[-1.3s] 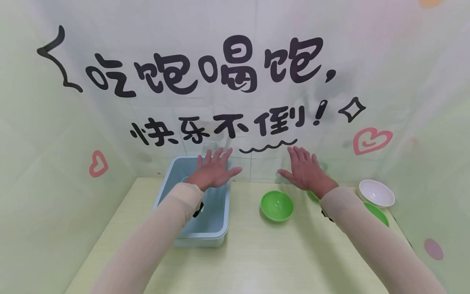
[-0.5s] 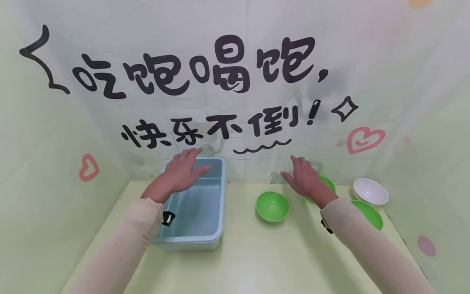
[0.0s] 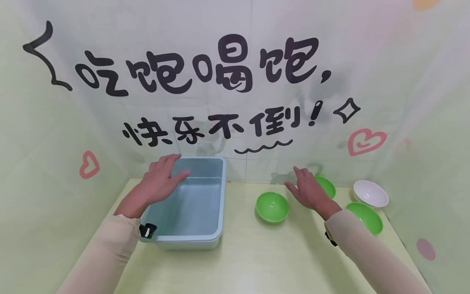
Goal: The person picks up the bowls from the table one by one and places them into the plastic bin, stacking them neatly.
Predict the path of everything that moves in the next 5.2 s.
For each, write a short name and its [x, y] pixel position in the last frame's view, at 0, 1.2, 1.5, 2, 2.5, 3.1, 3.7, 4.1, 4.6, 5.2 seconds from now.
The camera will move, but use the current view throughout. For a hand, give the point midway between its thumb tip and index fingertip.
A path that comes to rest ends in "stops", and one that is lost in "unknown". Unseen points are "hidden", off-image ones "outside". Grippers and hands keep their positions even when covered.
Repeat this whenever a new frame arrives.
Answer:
light blue plastic bin: [187, 203] [187, 203] [187, 203] [187, 203] [189, 202] [190, 201] [197, 201] [201, 202] [201, 201] [208, 201]
small green bowl: [272, 207] [272, 207] [272, 207] [272, 207] [272, 207] [272, 206] [272, 207] [273, 207] [275, 202] [279, 193]
left hand: [179, 163] [146, 191] [148, 196] [150, 197] [149, 197] [147, 196] [153, 197] [156, 196] [155, 197] [163, 197]
right hand: [284, 174] [283, 191] [282, 193] [277, 200] [274, 207] [271, 208] [271, 207] [271, 206] [273, 202] [275, 193]

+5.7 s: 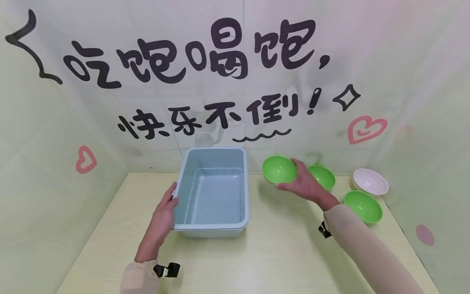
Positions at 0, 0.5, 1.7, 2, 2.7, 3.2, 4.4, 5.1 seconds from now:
light blue plastic bin: [213, 193] [222, 192] [234, 192] stops
small green bowl: [279, 171] [277, 160] [252, 160] [249, 158] [236, 156] [228, 153] [218, 148] [223, 172]
left hand: [169, 188] [178, 187] [190, 187] stops
right hand: [277, 171] [275, 161] [249, 161] [246, 160] [234, 157] [226, 155] [217, 149] [223, 174]

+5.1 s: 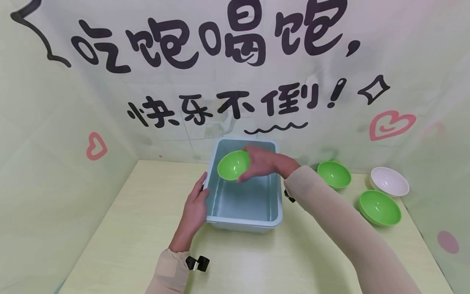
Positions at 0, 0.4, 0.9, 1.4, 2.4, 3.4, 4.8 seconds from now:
small green bowl: [234, 166] [237, 175] [237, 185] [237, 190] stops
right hand: [234, 168] [237, 175] [237, 184] [236, 189] [240, 192] [236, 173] [312, 153]

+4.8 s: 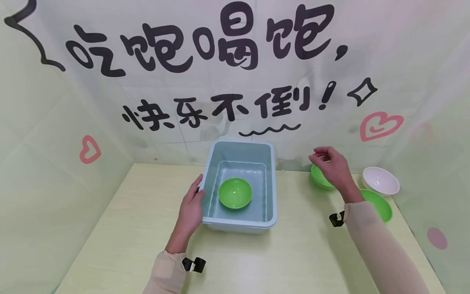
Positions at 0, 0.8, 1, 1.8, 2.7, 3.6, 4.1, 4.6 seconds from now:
right hand: [305, 153] [320, 163] [322, 164] [322, 171] [325, 177] [324, 177] [324, 176] [325, 171]

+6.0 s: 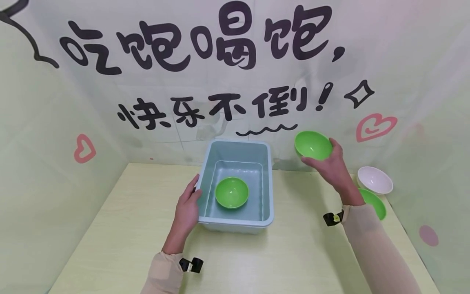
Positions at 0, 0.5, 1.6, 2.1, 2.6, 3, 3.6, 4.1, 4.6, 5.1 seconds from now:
small green bowl: [313, 146] [305, 146] [278, 152] [266, 155] [255, 160] [247, 165] [240, 172] [237, 176] [236, 175] [231, 184]
right hand: [312, 147] [303, 147] [276, 152] [264, 155] [253, 161] [245, 166] [238, 173] [236, 176] [235, 174] [229, 182]

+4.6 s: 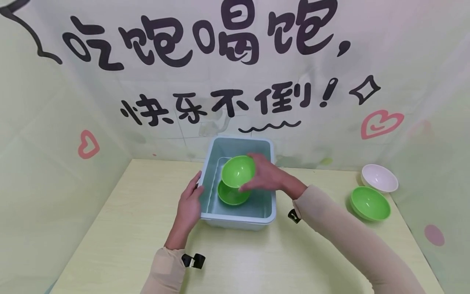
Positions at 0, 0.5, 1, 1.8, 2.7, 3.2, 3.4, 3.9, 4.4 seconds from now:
small green bowl: [239, 172] [233, 181] [231, 187] stops
right hand: [237, 171] [232, 179] [229, 186] [229, 188] [231, 189] [226, 182] [226, 179] [241, 167] [268, 163]

